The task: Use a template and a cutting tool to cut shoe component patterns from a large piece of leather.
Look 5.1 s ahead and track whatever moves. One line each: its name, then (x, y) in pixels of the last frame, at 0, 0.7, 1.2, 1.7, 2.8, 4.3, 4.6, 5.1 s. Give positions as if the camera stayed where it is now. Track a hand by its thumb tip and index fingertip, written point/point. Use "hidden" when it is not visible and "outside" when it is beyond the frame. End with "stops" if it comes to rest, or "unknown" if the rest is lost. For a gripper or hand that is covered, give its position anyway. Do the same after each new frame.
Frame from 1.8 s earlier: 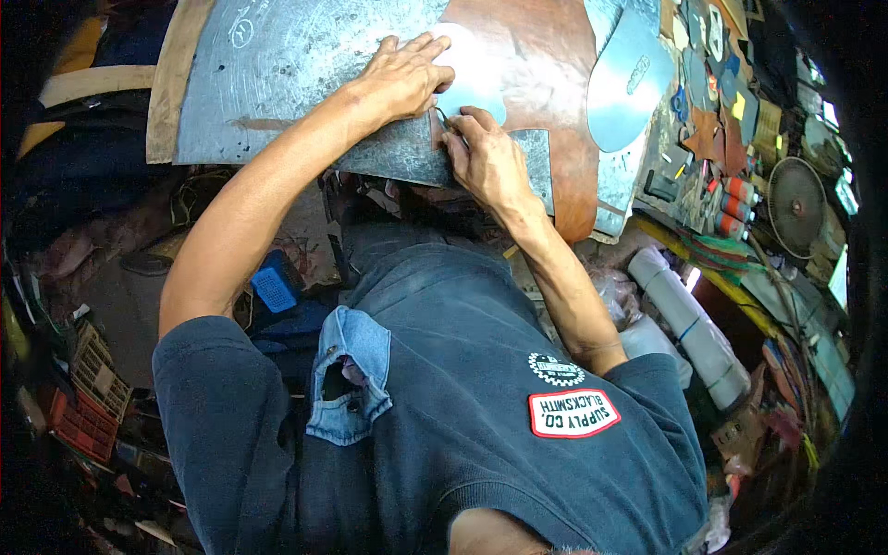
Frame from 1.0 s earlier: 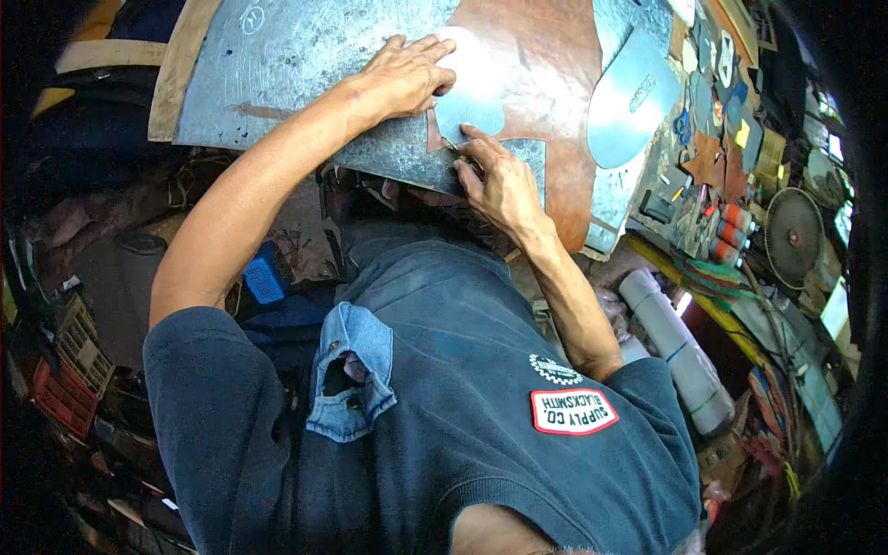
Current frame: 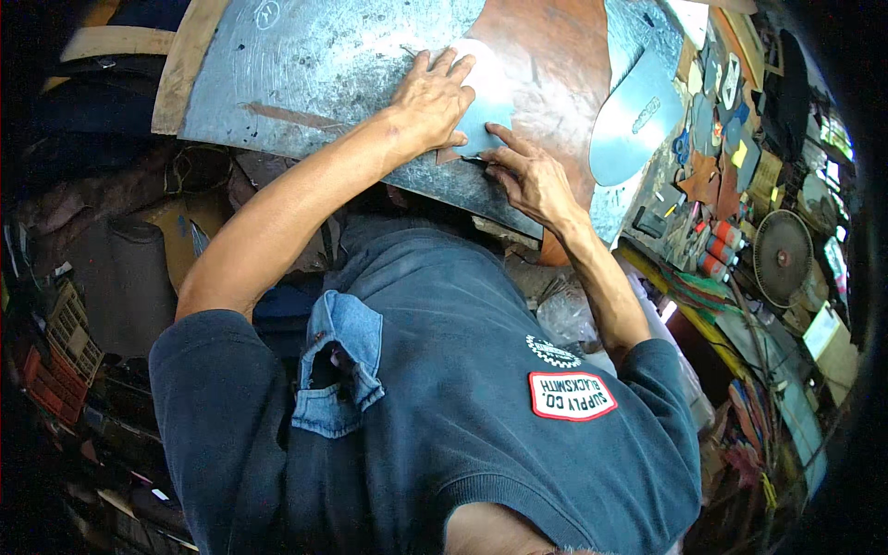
dark-handled cutting knife: (476, 161) (489, 153) (505, 149) (511, 143) (514, 125) (510, 106) (520, 112) (524, 70)
right hand: (496, 171)/(488, 157) (503, 158)/(491, 145) (519, 152)/(508, 143) (530, 140)/(519, 135) (525, 117)/(516, 114) (534, 99)/(518, 91) (543, 116)/(526, 104) (534, 82)/(524, 71)

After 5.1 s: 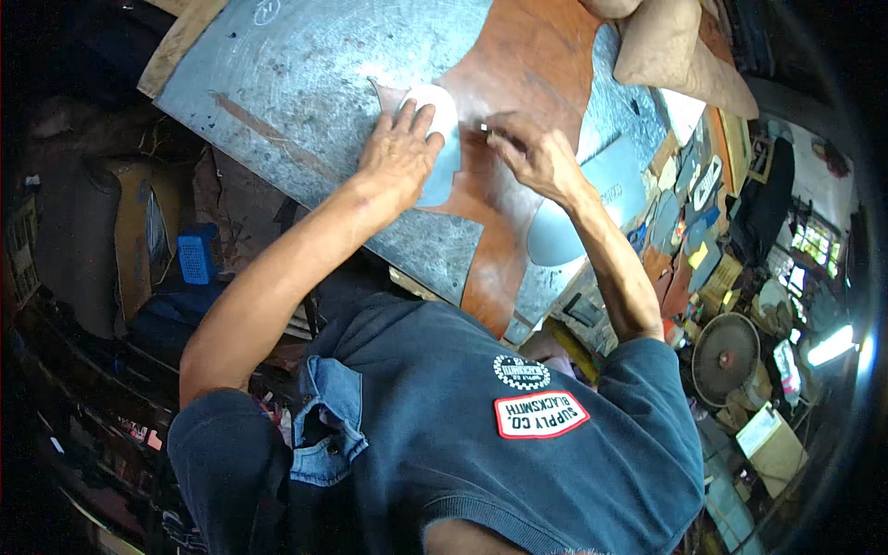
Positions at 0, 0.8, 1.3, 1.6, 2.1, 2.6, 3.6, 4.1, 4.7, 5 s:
small grey metal template: (440, 147) (440, 147) (440, 147) (440, 147) (440, 147) (440, 147) (425, 148) (420, 143) (370, 3) (377, 80)
dark-handled cutting knife: (483, 129) (443, 82) (444, 85) (446, 87) (459, 103) (463, 161) (448, 236) (472, 247) (445, 286) (351, 207)
rounded brown leather shoe piece: hidden hidden hidden hidden hidden hidden hidden hidden (405, 40) (400, 104)
left hand: (412, 185)/(425, 138) (412, 184)/(427, 136) (410, 189)/(424, 140) (411, 188)/(423, 137) (409, 187)/(423, 136) (409, 187)/(424, 136) (421, 107)/(429, 64) (404, 87)/(397, 90) (322, 25)/(332, 36) (328, 112)/(347, 128)
right hand: (490, 143)/(483, 130) (455, 89)/(442, 76) (457, 89)/(446, 78) (464, 96)/(450, 82) (467, 115)/(466, 102) (465, 173)/(466, 162) (444, 236)/(437, 236) (466, 235)/(457, 235) (480, 236)/(468, 240) (379, 135)/(384, 140)

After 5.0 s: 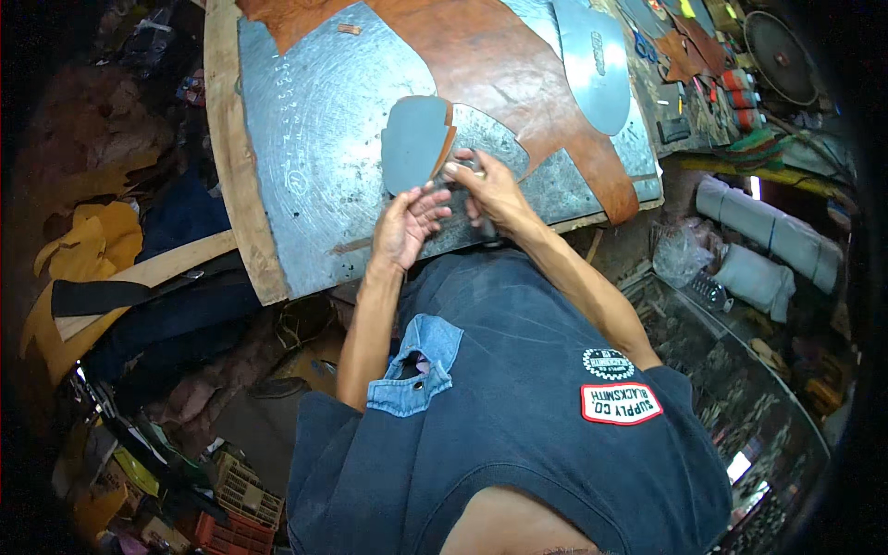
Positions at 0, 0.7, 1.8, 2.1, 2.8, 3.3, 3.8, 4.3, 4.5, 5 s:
small grey metal template: (415, 144) (436, 174) (629, 209) (625, 208) (628, 202) (627, 199) (626, 201) (586, 188) (554, 162) (624, 195)
dark-handled cutting knife: (486, 222) (491, 225) (628, 262) (631, 256) (630, 245) (631, 248) (628, 248) (597, 251) (567, 226) (620, 255)
large brown leather hide: (497, 69) (497, 69) (497, 69) (497, 69) (497, 69) (497, 69) (497, 69) (478, 32) (469, 34) (510, 52)
rounded brown leather shoe piece: (447, 142) (388, 156) (309, 187) stops
left hand: (409, 190)/(428, 186) (392, 182)/(401, 178) (400, 33)/(375, 28) (349, 40)/(343, 42) (486, 185)/(470, 150) (486, 139)/(464, 112) (400, 39)/(380, 44) outside outside (488, 138)/(474, 100)
right hand: (454, 169)/(457, 169) (461, 192)/(466, 189) (635, 227)/(641, 234) (632, 224)/(632, 223) (638, 217)/(636, 212) (637, 215)/(636, 214) (634, 211)/(630, 207) (597, 208)/(602, 211) (565, 188)/(572, 192) (631, 217)/(633, 210)

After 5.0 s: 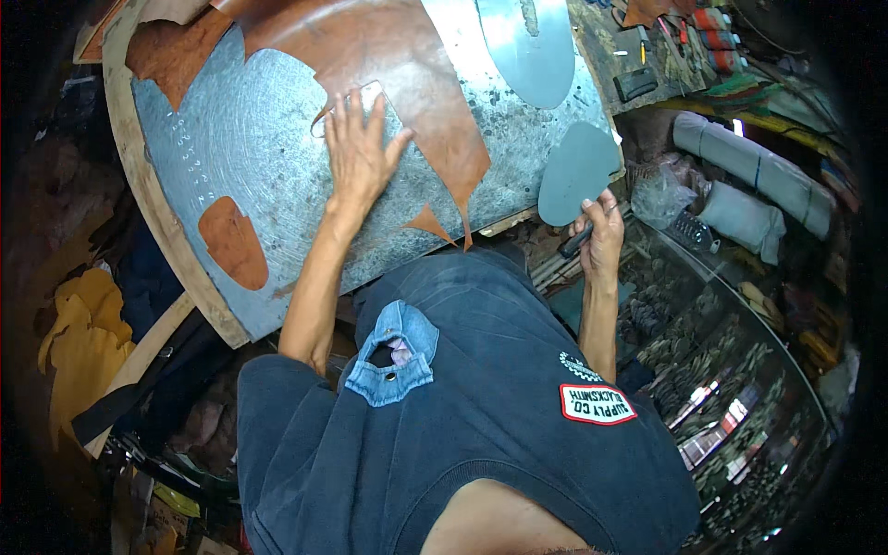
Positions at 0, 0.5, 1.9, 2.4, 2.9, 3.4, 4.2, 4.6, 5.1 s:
small grey metal template: (577, 172) (530, 120) (435, 117) (435, 118) (549, 77) (547, 82) (472, 9) (459, 70) (460, 84)
large grey metal template with label: (529, 39) (529, 39) (529, 39) (529, 39) (529, 39) (529, 39) (529, 39) (529, 39) (505, 32)
dark-handled cutting knife: (576, 241) (579, 172) (515, 154) (513, 156) (591, 133) (593, 140) (570, 46) (570, 83) (555, 12)
large brown leather hide: (382, 55) (437, 50) (437, 50) (437, 50) (369, 24) (380, 31) (361, 27) stops
left hand: (406, 135)/(381, 97) (420, 239)/(408, 205) (447, 174)/(418, 146) (438, 158)/(404, 123) (340, 117)/(315, 102) (329, 110)/(320, 105) (320, 113)/(313, 122) (321, 115)/(312, 123) (319, 128)/(314, 133)
right hand: (587, 198)/(590, 186) (563, 125)/(565, 98) (483, 108)/(473, 87) (480, 111)/(475, 96) (580, 86)/(579, 76) (590, 90)/(588, 80) (551, 4)/outside (547, 47)/(536, 37) (550, 13)/(549, 6)

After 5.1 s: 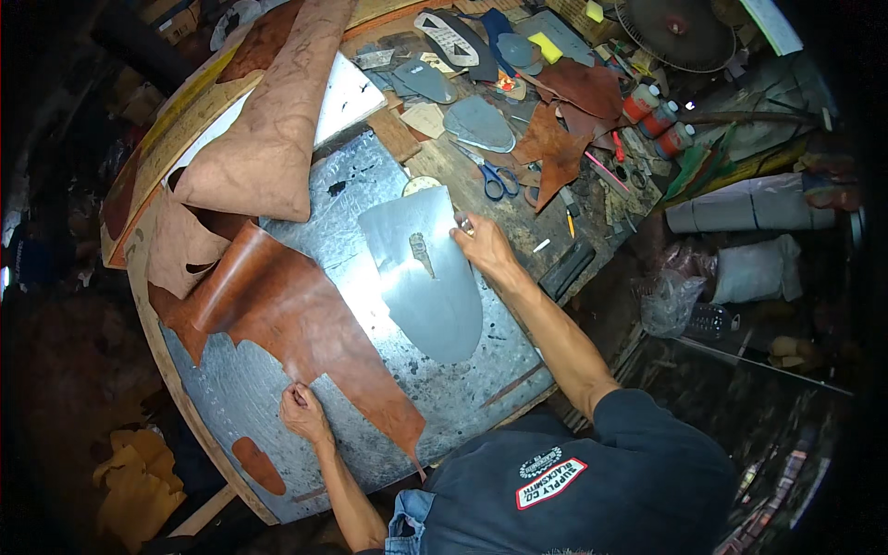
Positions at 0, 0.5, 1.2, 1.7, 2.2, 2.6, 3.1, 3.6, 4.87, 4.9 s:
small grey metal template: (416, 308) (349, 297) (357, 292) stops
large grey metal template with label: (422, 271) (354, 255) (387, 253) stops
dark-handled cutting knife: (463, 225) (368, 226) (503, 159) (549, 140) (576, 152) (568, 163) (637, 106) (561, 129) (498, 323) (487, 336)
jagged brown leather offcut: (552, 148) (552, 148) (552, 148) (538, 133) (544, 136) (551, 130) (595, 103) (584, 111) stops
short flat tan strip: hidden hidden (547, 172) (547, 172) (547, 172) (547, 172) (547, 172) (547, 172) (435, 290) (422, 309)
right hand: (457, 231)/(458, 217) (375, 232)/(370, 201) (503, 169)/(506, 161) (544, 145)/(555, 147) (564, 146)/(567, 158) (564, 128)/(567, 132) (625, 63)/(624, 71) (557, 140)/(563, 132) (467, 279)/(471, 281) (455, 295)/(460, 295)

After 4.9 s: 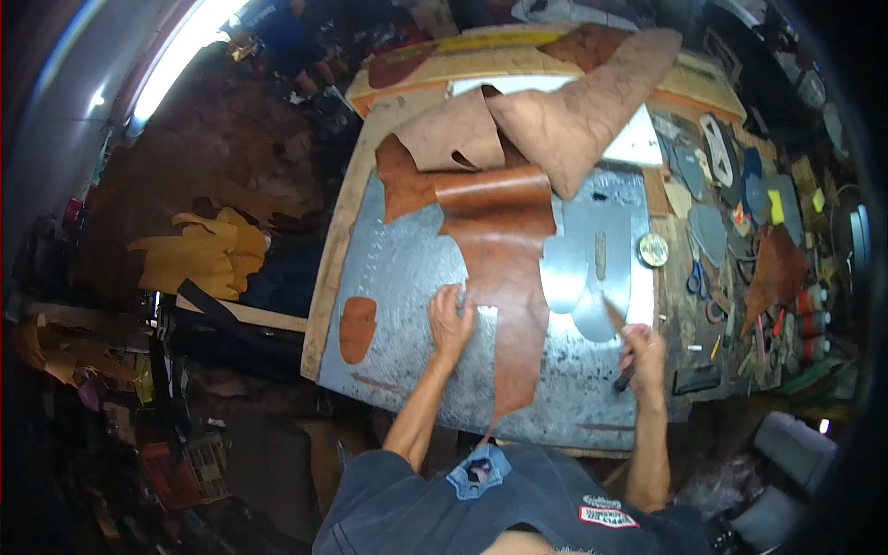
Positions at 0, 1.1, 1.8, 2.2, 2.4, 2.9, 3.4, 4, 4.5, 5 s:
dark-handled cutting knife: (624, 376) (518, 404) (505, 442) (576, 476) (579, 481) (561, 463) (593, 451) (589, 463) (571, 462) (572, 474)
short flat tan strip: (615, 316) (473, 366) (474, 365) (546, 418) (585, 440) stops
left hand: (471, 306)/(463, 290) (469, 361)/(476, 368) (473, 373)/(466, 366) (528, 405)/(535, 399) (569, 426)/(574, 419) (579, 427)/(580, 419) (580, 428)/(581, 421) (570, 431)/(587, 428) (571, 428)/(596, 426) (530, 383)/(539, 369)
right hand: (630, 330)/(630, 333) (510, 362)/(511, 365) (517, 426)/(508, 420) (560, 482)/(579, 473) (573, 484)/(589, 476) (570, 462)/(578, 451) (584, 456)/(592, 450) (581, 462)/(593, 456) (569, 460)/(578, 452) (562, 465)/(559, 470)

